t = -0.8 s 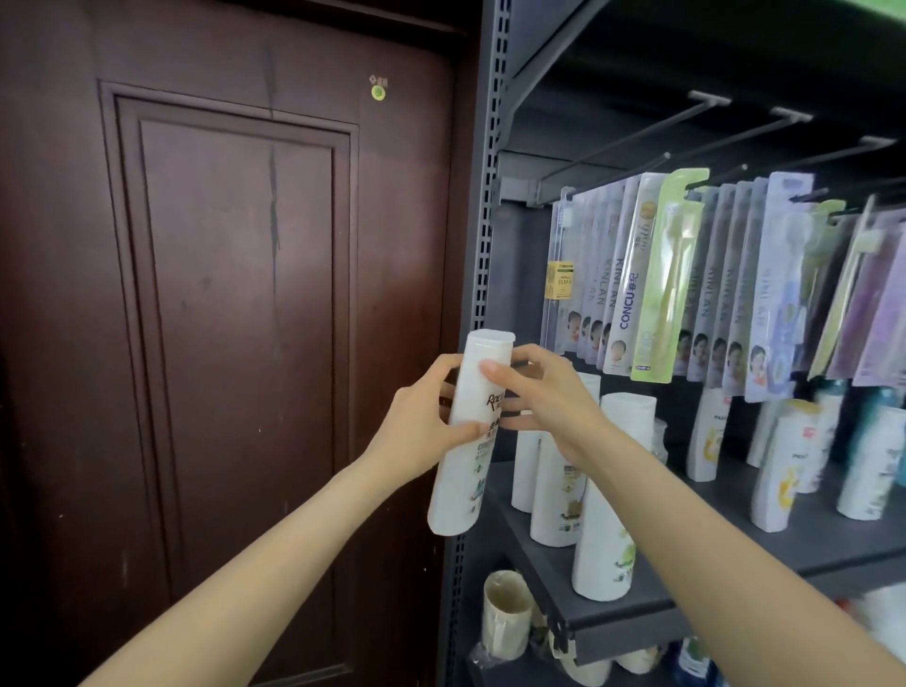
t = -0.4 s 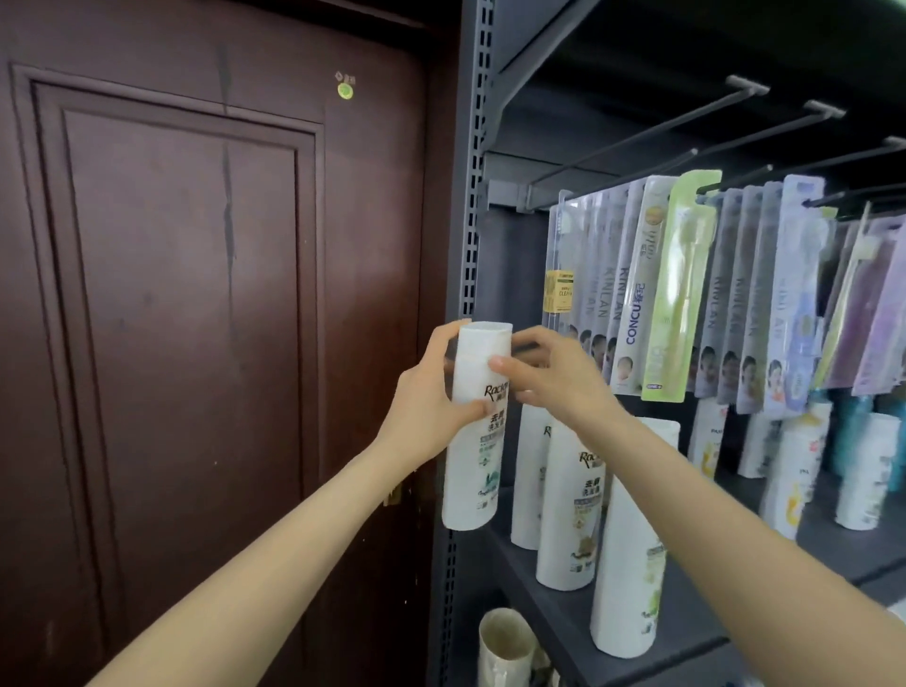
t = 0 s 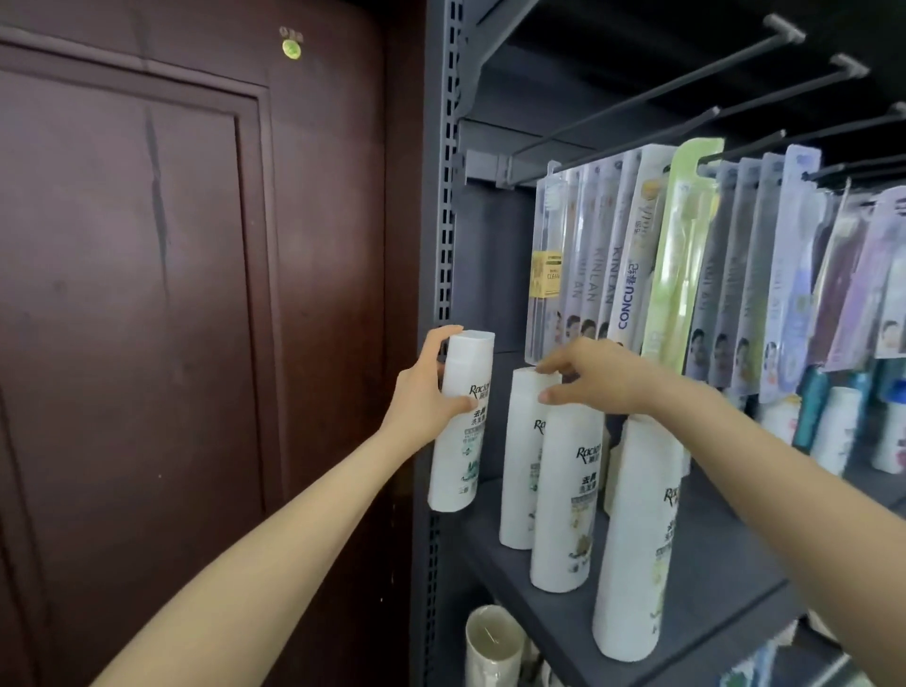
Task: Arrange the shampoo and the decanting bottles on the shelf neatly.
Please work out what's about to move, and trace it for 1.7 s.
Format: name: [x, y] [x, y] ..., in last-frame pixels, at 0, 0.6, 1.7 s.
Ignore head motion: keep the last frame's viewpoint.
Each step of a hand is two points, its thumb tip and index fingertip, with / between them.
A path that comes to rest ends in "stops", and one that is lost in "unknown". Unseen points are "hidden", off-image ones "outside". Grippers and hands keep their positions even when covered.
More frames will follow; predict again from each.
white shampoo bottle with green label: [462, 421] [485, 427] [492, 425]
left hand: [479, 400]/[463, 329] [493, 411]/[479, 350] [484, 380]/[486, 344]
right hand: [535, 394]/[532, 364] [543, 402]/[535, 365] [553, 408]/[542, 370]

